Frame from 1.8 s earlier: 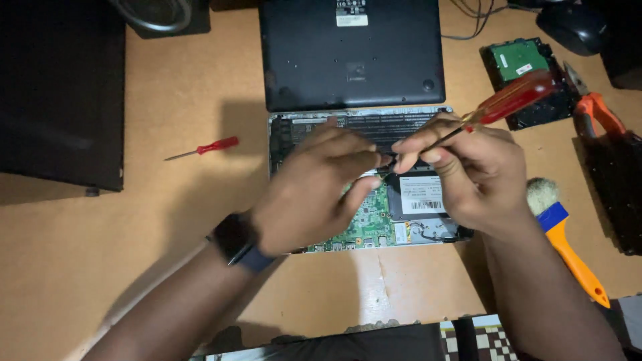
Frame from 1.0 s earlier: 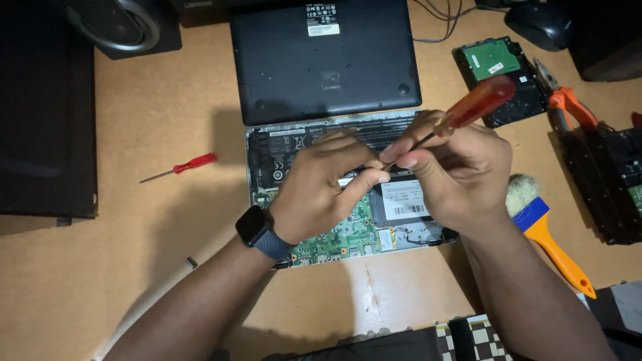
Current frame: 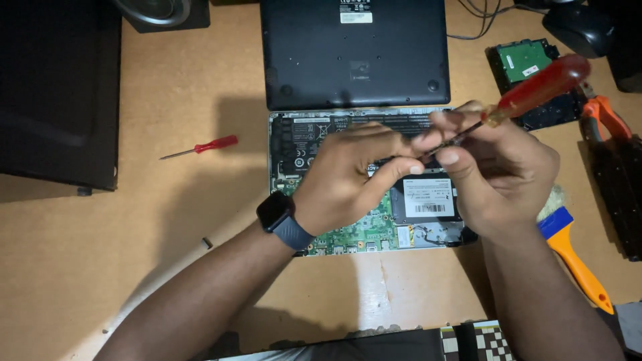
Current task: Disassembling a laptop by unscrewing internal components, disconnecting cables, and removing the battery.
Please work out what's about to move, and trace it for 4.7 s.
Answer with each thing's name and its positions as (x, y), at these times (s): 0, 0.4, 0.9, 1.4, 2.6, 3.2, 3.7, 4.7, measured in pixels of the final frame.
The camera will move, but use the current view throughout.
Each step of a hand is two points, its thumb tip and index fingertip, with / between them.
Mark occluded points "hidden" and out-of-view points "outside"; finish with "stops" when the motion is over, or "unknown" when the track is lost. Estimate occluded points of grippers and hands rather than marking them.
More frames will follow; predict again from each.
long screwdriver with translucent red handle: (494, 117) (500, 117) (499, 102) (543, 106) (554, 82) (515, 110) (509, 118) (497, 131)
left hand: (419, 162)/(412, 170) (419, 163)/(413, 169) (408, 150)/(408, 143) (391, 176)/(397, 175) (234, 236)/(235, 233) (401, 174)/(409, 174) (405, 175)/(410, 178) (401, 181)/(401, 181)
right hand: (439, 154)/(444, 130) (440, 154)/(436, 124) (434, 142)/(431, 129) (493, 130)/(486, 114) (501, 115)/(489, 108) (458, 146)/(451, 139) (454, 149)/(446, 140) (443, 160)/(433, 156)

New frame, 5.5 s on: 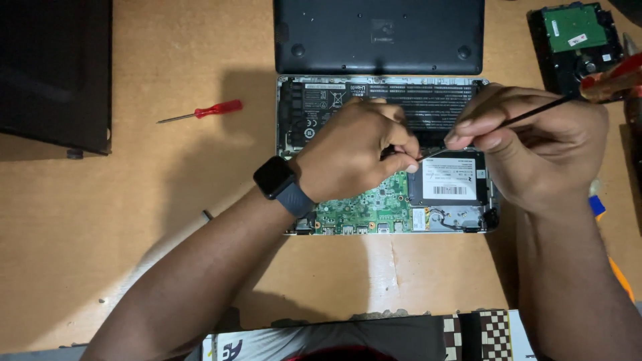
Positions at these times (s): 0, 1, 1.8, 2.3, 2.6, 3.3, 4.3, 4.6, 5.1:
long screwdriver with translucent red handle: (557, 103) (555, 87) (560, 87) (557, 80) (566, 82) (574, 69) (549, 78) (534, 87) (588, 82)
left hand: (421, 163)/(419, 160) (424, 170)/(407, 165) (424, 160)/(420, 160) (418, 156)/(424, 151) (400, 149)/(416, 159) (405, 164)/(400, 167) (234, 210)/(229, 219) (220, 214)/(223, 223) (392, 191)/(410, 174)
right hand: (475, 137)/(466, 133) (471, 132)/(463, 116) (475, 136)/(464, 115) (481, 130)/(474, 98) (503, 123)/(495, 88) (521, 109)/(519, 82) (498, 129)/(493, 115) (496, 123)/(487, 104) (506, 152)/(489, 125)

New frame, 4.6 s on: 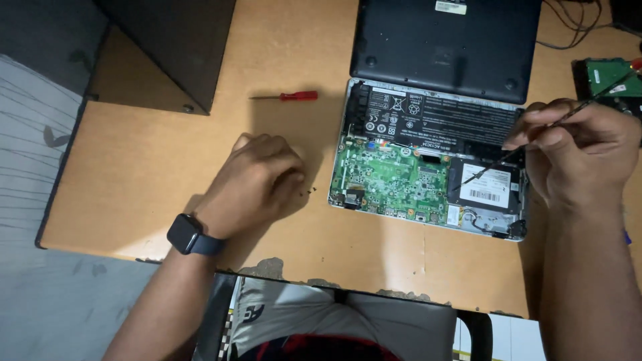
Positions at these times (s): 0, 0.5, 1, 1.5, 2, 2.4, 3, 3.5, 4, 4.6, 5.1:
long screwdriver with translucent red handle: (574, 111) (619, 104) (584, 115) (585, 136) (570, 138) (585, 117) (596, 134) (594, 116) (613, 121) (608, 127) (601, 129)
left hand: (293, 174)/(293, 183) (441, 177)/(457, 169) (458, 186)/(454, 187) (457, 188)/(449, 189) (452, 193)/(447, 189) (456, 193)/(442, 190) (453, 190)/(449, 192) (452, 181)/(449, 190) (449, 200)/(447, 194) (324, 180)/(320, 182) (288, 154)/(306, 150)
right hand: (538, 136)/(531, 122) (545, 153)/(532, 133) (497, 164)/(500, 153) (487, 184)/(506, 159) (504, 168)/(483, 173) (495, 168)/(494, 150) (504, 173)/(503, 163) (511, 166)/(496, 152) (534, 167)/(517, 150) (574, 141)/(549, 132) (568, 145)/(545, 137)

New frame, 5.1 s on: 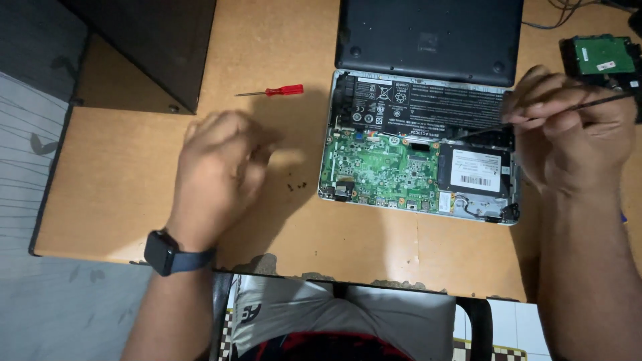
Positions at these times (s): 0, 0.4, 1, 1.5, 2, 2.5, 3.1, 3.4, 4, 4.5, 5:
long screwdriver with translucent red handle: (584, 105) (614, 95) (582, 107) (580, 105) (576, 135) (576, 116) (581, 126) (575, 127) (578, 122) (567, 124) (568, 132)
left hand: (272, 148)/(289, 144) (448, 166)/(458, 176) (447, 173)/(435, 185) (447, 173)/(437, 186) (448, 176)/(439, 186) (444, 178)/(436, 186) (445, 181)/(436, 188) (451, 173)/(464, 134) (598, 127)/(593, 103) (556, 111)/(639, 77) (559, 135)/(576, 103)
right hand: (551, 124)/(529, 118) (528, 157)/(507, 145) (499, 155)/(488, 152) (494, 160)/(481, 150) (492, 152)/(474, 166) (494, 156)/(489, 139) (506, 160)/(488, 164) (505, 165)/(486, 169) (507, 151)/(496, 144) (506, 148)/(493, 150) (501, 148)/(489, 156)

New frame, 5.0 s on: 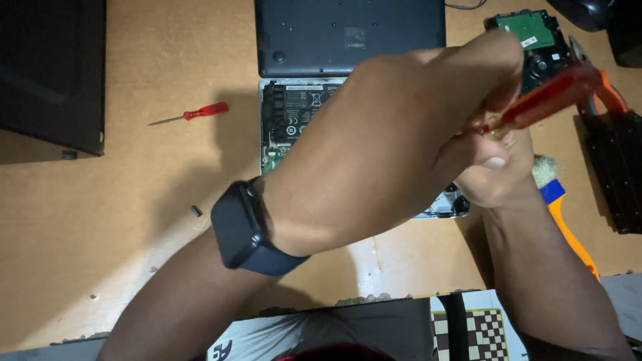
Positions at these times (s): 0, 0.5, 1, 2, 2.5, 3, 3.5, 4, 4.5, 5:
long screwdriver with translucent red handle: (492, 129) (485, 122) (493, 129) (480, 114) (514, 87) (489, 95) (483, 100) (481, 104) (471, 96) (506, 76)
left hand: (480, 139)/(491, 106) (478, 130)/(469, 120) (471, 136)/(449, 149) (474, 142)/(437, 139) (457, 94)/(438, 96) (444, 126)/(439, 118) (448, 136)/(447, 133) (447, 135)/(427, 136) (449, 132)/(429, 131) (428, 104)/(419, 103)
right hand: (433, 148)/(425, 155) (427, 146)/(420, 156) (426, 156)/(436, 166) (419, 169)/(456, 170) (436, 154)/(425, 146) (421, 161)/(417, 155) (419, 161)/(426, 160) (414, 165)/(427, 158) (417, 163)/(426, 157) (431, 148)/(429, 136)

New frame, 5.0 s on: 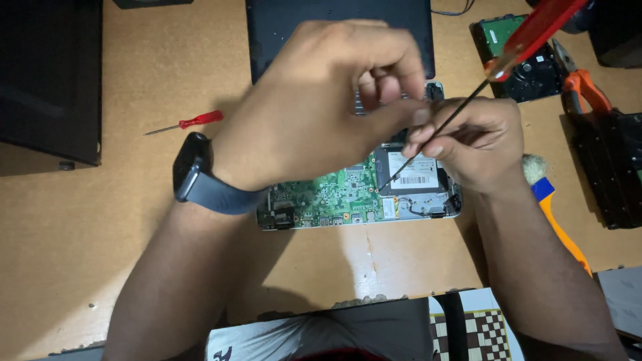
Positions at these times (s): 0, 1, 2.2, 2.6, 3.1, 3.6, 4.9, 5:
long screwdriver with translucent red handle: (490, 80) (524, 61) (519, 42) (531, 24) (517, 38) (506, 46) (521, 64) (571, 72)
left hand: (414, 108)/(405, 108) (319, 125)/(317, 156) (275, 186)/(277, 182) (301, 156)/(312, 144) (326, 186)/(323, 162) (352, 226)/(352, 186) (360, 216)/(370, 212) (359, 217)/(367, 214)
right hand: (422, 151)/(420, 139) (477, 105)/(470, 94) (481, 87)/(484, 84) (497, 65)/(485, 53) (484, 72)/(481, 65) (472, 81)/(474, 76) (470, 105)/(457, 110) (500, 110)/(487, 114)

